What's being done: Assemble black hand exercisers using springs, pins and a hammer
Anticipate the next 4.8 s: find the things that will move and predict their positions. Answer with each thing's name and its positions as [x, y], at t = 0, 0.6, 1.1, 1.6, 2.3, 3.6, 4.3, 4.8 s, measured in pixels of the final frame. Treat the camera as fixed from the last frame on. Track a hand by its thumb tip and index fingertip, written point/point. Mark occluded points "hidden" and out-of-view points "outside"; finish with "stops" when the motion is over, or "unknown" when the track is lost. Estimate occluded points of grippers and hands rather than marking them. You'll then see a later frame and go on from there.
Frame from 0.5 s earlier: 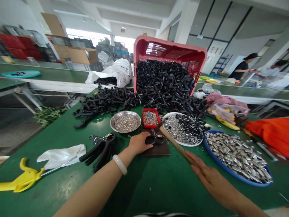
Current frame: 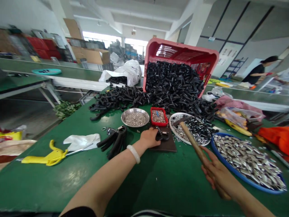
assembled black hand exerciser: [160, 136] [113, 137] [111, 134] stops
flat silver metal piece: hidden hidden hidden hidden hidden [231, 139] [208, 140] [185, 142]
small metal spring: hidden hidden hidden hidden hidden [189, 138] [201, 143] [183, 141]
left hand: [160, 142]/[157, 131] [125, 135]/[112, 133] [168, 139]/[166, 135] [183, 136]/[182, 134] [186, 132]/[184, 131] [195, 140]/[195, 139] [206, 143]/[202, 142] [183, 138]/[182, 137]
right hand: [203, 155]/[201, 146] [204, 150]/[203, 140] [230, 147]/[228, 145] [228, 147]/[225, 144] [236, 137]/[236, 142] [231, 135]/[232, 140] [211, 139]/[208, 142] [187, 145]/[186, 145]

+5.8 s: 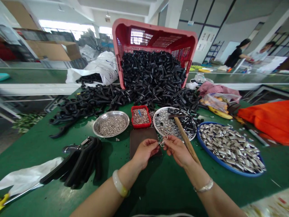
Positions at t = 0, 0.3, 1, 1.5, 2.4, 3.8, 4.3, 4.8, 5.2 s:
short black plastic handle: hidden hidden hidden hidden hidden [147, 148] [145, 140] stops
flat silver metal piece: [163, 142] [160, 143] [159, 140] [164, 134] [166, 134] [151, 138] [144, 129] [148, 127] [148, 129]
small metal spring: [160, 144] [158, 143] [158, 141] [161, 135] [164, 133] hidden hidden hidden hidden
left hand: [158, 143]/[156, 142] [156, 142]/[154, 141] [157, 140]/[156, 140] [163, 140]/[158, 140] [147, 97]/[146, 91] [149, 127]/[153, 141] [143, 128]/[146, 132] [146, 126]/[151, 131] [147, 127]/[151, 131]
right hand: [164, 140]/[164, 139] [161, 142]/[159, 139] [163, 143]/[158, 138] [163, 135]/[166, 125] [165, 136]/[165, 130] [155, 130]/[155, 131] [159, 121]/[158, 123] [158, 122]/[158, 123] [149, 129]/[148, 128]

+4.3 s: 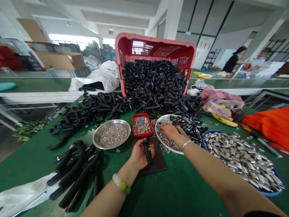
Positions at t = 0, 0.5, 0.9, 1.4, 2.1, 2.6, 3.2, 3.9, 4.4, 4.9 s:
black and silver cylindrical part: hidden hidden hidden hidden [183, 128] [178, 128] [151, 147] [149, 152] [156, 142] [153, 142]
left hand: [146, 139]/[148, 143] [148, 137]/[153, 142] [149, 137]/[154, 142] [149, 137]/[152, 140] [152, 139]/[153, 142] [150, 138]/[153, 142] [145, 139]/[149, 147] [142, 144]/[149, 151] [152, 137]/[151, 143] [148, 138]/[147, 144]
right hand: [161, 130]/[161, 131] [161, 131]/[160, 132] [152, 140]/[150, 138] [179, 128]/[180, 127] [184, 131]/[182, 129] [179, 129]/[176, 128] [155, 148]/[153, 146] [154, 161]/[148, 155] [157, 146]/[156, 142] [152, 143]/[154, 143]

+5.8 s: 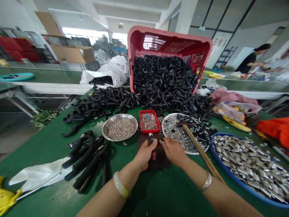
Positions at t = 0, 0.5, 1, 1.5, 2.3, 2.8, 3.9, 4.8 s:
short black plastic handle: [151, 148] [150, 150] [150, 151] [151, 145] [147, 139] [148, 138] [149, 144] [149, 144]
flat silver metal piece: [151, 136] [151, 136] [151, 135] [152, 133] [147, 132] [149, 131] [163, 145] [163, 145]
black and silver cylindrical part: [160, 141] [160, 141] [160, 142] [161, 144] [154, 137] [155, 137] [155, 148] [155, 148]
left hand: [158, 138]/[155, 142] [157, 138]/[154, 142] [152, 135]/[157, 144] [159, 141]/[157, 143] [152, 132]/[151, 137] [154, 133]/[153, 137] [149, 127]/[146, 126] [157, 138]/[158, 139]
right hand: [161, 142]/[161, 144] [161, 146]/[161, 145] [163, 144]/[162, 139] [164, 136]/[164, 154] [157, 133]/[156, 146] [156, 133]/[158, 143] [196, 147]/[197, 143] [196, 152]/[196, 144]

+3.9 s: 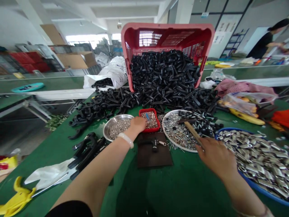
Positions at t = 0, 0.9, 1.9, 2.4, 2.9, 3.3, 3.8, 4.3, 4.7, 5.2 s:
wooden-handled hammer: [202, 145] [201, 151] [206, 156] [186, 152] [208, 147] [209, 138] stops
short black plastic handle: [149, 143] [149, 143] [151, 143] [151, 142] [151, 142] [165, 135] [150, 148] [149, 148] [151, 147] [155, 141]
long curved black plastic handle: [80, 132] [80, 132] [80, 132] [80, 132] [80, 132] [80, 132] [89, 128] [97, 125] [105, 118] [143, 146]
flat silver metal piece: [162, 143] [162, 143] [163, 143] [162, 143] [160, 140] [160, 139] [160, 138] [160, 138] [160, 137] [164, 132]
black and silver cylindrical part: [155, 147] [155, 147] [156, 147] [155, 146] [156, 145] [168, 140] [158, 149] [157, 150] [157, 148] hidden
left hand: [148, 126]/[145, 125] [155, 137]/[157, 138] [157, 155]/[154, 137] [157, 154]/[152, 139] [158, 152]/[151, 137] [172, 146]/[159, 130] unknown
right hand: [196, 145]/[198, 140] [198, 150]/[198, 141] [200, 159]/[199, 143] [194, 171]/[189, 151] [202, 146]/[199, 135] [168, 128]/[163, 131] [155, 136]/[157, 143] [154, 138]/[155, 144] [154, 136]/[155, 140] [160, 132]/[161, 134]

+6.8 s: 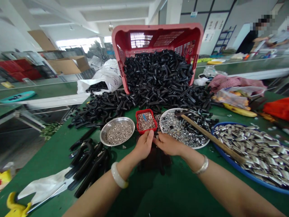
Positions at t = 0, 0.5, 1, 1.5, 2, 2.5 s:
short black plastic handle: [158, 148] [153, 136] [151, 139] stops
long curved black plastic handle: [148, 152] [149, 146] [147, 149] stops
left hand: [152, 130]/[156, 135] [159, 154]/[149, 131] [151, 134]/[149, 127] [146, 124]/[143, 124] [153, 138]/[150, 138] [153, 141]/[151, 142]
right hand: [151, 138]/[155, 141] [155, 125]/[155, 132] [148, 122]/[149, 121] [153, 123]/[152, 124] [165, 137]/[166, 139] [166, 139]/[163, 139]

